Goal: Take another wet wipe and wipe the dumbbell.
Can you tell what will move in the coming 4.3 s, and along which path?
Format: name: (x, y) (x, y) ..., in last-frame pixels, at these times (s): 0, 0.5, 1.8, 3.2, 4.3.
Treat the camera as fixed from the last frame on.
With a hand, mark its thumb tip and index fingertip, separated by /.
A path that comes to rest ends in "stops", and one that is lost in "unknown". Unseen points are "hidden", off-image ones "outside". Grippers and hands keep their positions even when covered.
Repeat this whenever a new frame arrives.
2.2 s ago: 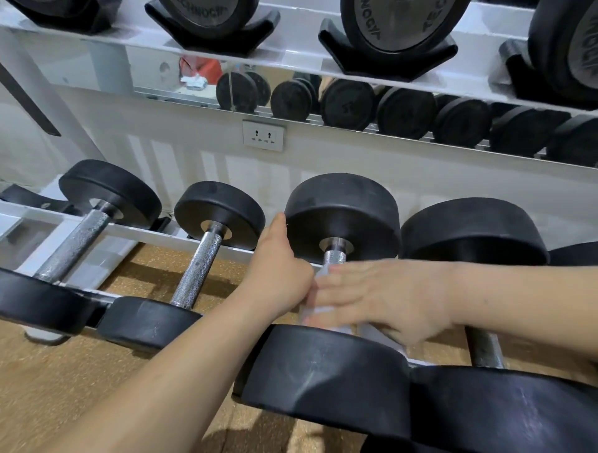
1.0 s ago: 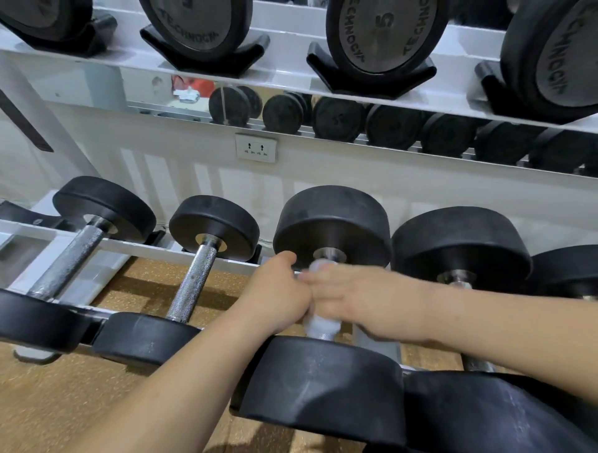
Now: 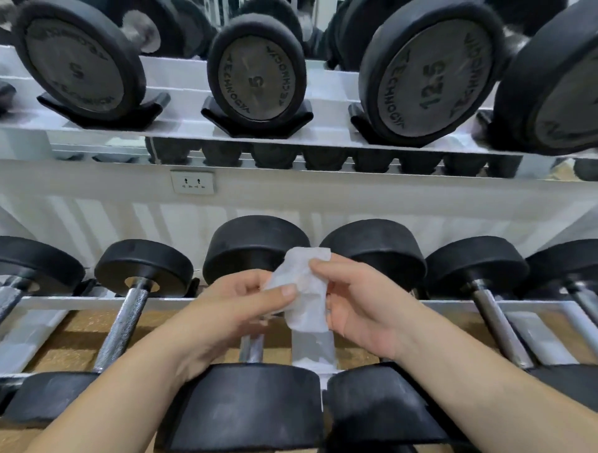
white wet wipe: (303, 288) (365, 306) (393, 311) (373, 321) (379, 356)
left hand: (295, 287)/(295, 292) (377, 291)/(380, 300) (379, 296)/(386, 295) (375, 301)/(387, 302) (369, 343)/(398, 338)
right hand: (311, 268)/(290, 264) (440, 248)/(441, 232) (403, 260)/(405, 222) stops

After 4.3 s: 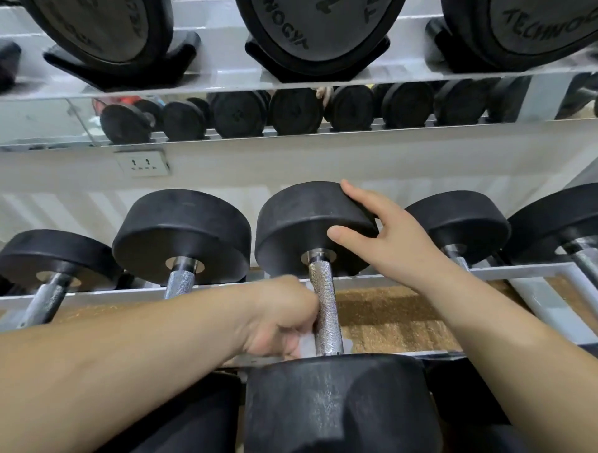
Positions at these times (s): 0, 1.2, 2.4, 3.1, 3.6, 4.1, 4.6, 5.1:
white wet wipe: (310, 345) (313, 285) (350, 286) (343, 296) (346, 313) (344, 303) (341, 291) (339, 294)
left hand: (299, 330)/(335, 323) (322, 301)/(335, 317) (331, 294)/(367, 268) (291, 254)/(291, 214) (297, 269)/(285, 196) (300, 278)/(284, 196) (301, 279)/(285, 195) (298, 282)/(285, 195)
right hand: (332, 228)/(341, 180) (331, 228)/(341, 179) (343, 254)/(315, 271) (324, 264)/(314, 269) (321, 282)/(301, 288) (325, 275)/(306, 280) (325, 262)/(304, 272) (325, 268)/(300, 280)

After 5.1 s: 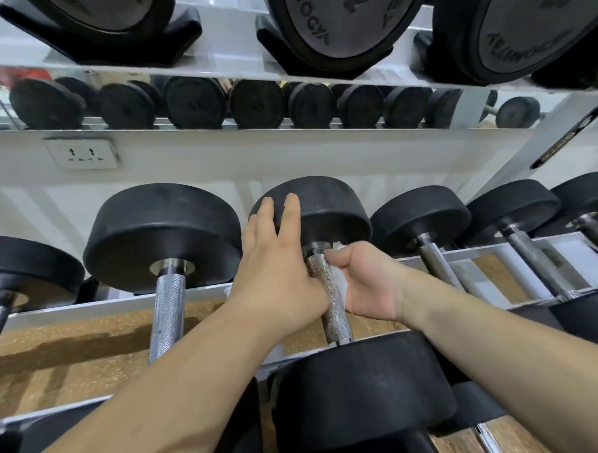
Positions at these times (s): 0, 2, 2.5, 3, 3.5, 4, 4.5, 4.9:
white wet wipe: (339, 283) hidden hidden (317, 281) (336, 331) (365, 278) (356, 276) (379, 294)
left hand: (308, 275)/(291, 189) (294, 275)/(291, 187) (296, 278)/(291, 187) (322, 291)/(276, 203) (308, 297)/(271, 205) (398, 299)/(382, 247) (358, 262)/(365, 260) (360, 263)/(381, 270)

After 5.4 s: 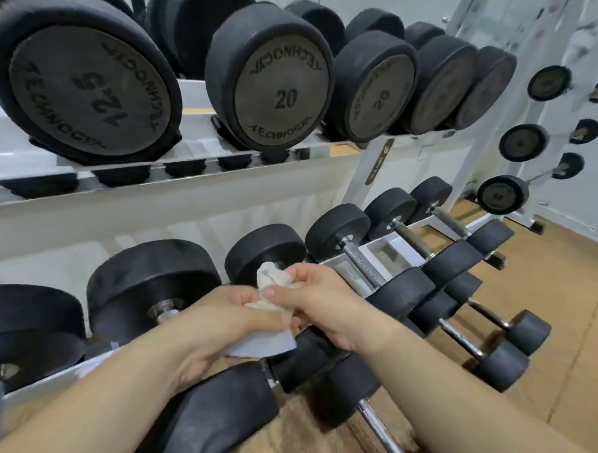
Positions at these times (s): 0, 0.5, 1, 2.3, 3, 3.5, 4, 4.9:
white wet wipe: (267, 313) (319, 286) (311, 282) (282, 310) (275, 292) (289, 290) (288, 306) (277, 288)
left hand: (299, 326)/(288, 316) (305, 261)/(312, 278) (300, 282)/(297, 292) (272, 287)/(275, 285) (268, 276)/(280, 279) (283, 300)/(294, 278) (280, 305)/(296, 294) (280, 284)/(284, 272)
right hand: (266, 293)/(274, 291) (319, 261)/(320, 269) (317, 257)/(317, 261) (273, 257)/(261, 228) (282, 251)/(263, 223) stops

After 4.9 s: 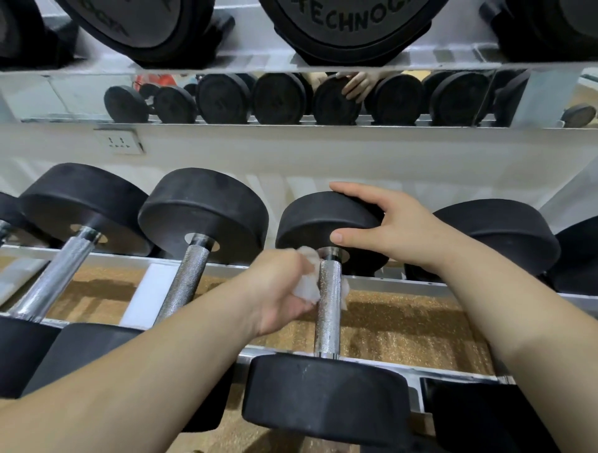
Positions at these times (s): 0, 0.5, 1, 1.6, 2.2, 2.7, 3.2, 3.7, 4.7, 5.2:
white wet wipe: (311, 278) (322, 304) (287, 269) (304, 245) (314, 249) (283, 286) (325, 318) (323, 287) (323, 263) (334, 274)
left hand: (318, 275)/(333, 263) (309, 299)/(334, 298) (305, 255)/(316, 250) (272, 202)/(282, 205) (280, 207)/(316, 223) (298, 264)/(295, 276) (319, 277)/(341, 290) (314, 282)/(336, 274) (345, 268)/(334, 293) (345, 278)/(341, 289)
right hand: (333, 237)/(330, 185) (332, 239)/(328, 187) (302, 242)/(299, 218) (319, 240)/(364, 217) (318, 229)/(353, 217) (334, 202)/(342, 177) (333, 218)/(330, 192) (333, 231)/(330, 193) (331, 229)/(329, 193) (332, 223)/(330, 194)

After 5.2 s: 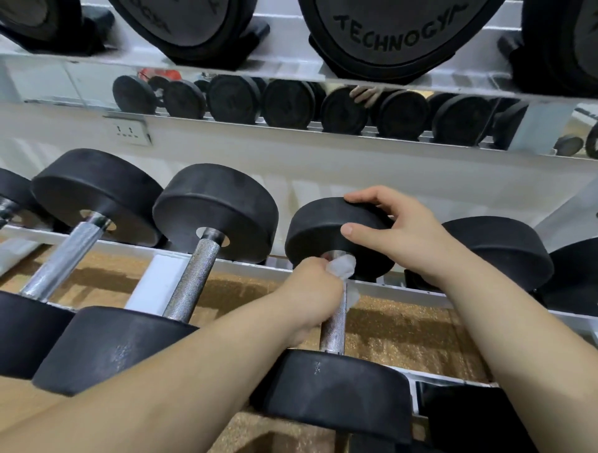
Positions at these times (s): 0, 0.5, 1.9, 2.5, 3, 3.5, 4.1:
white wet wipe: (343, 276) (329, 260) (379, 307) (343, 338) (336, 332) (318, 324) (317, 319)
left hand: (353, 280)/(348, 291) (320, 252)/(333, 262) (324, 260)/(326, 199) (328, 283)/(327, 200) (304, 260)/(329, 196) (315, 265)/(329, 197) (317, 263)/(329, 195)
right hand: (345, 227)/(345, 199) (362, 186)/(351, 203) (378, 261)/(370, 282) (316, 298)/(297, 309) (315, 300)/(299, 303) (319, 287)/(299, 295) (326, 261)/(314, 267)

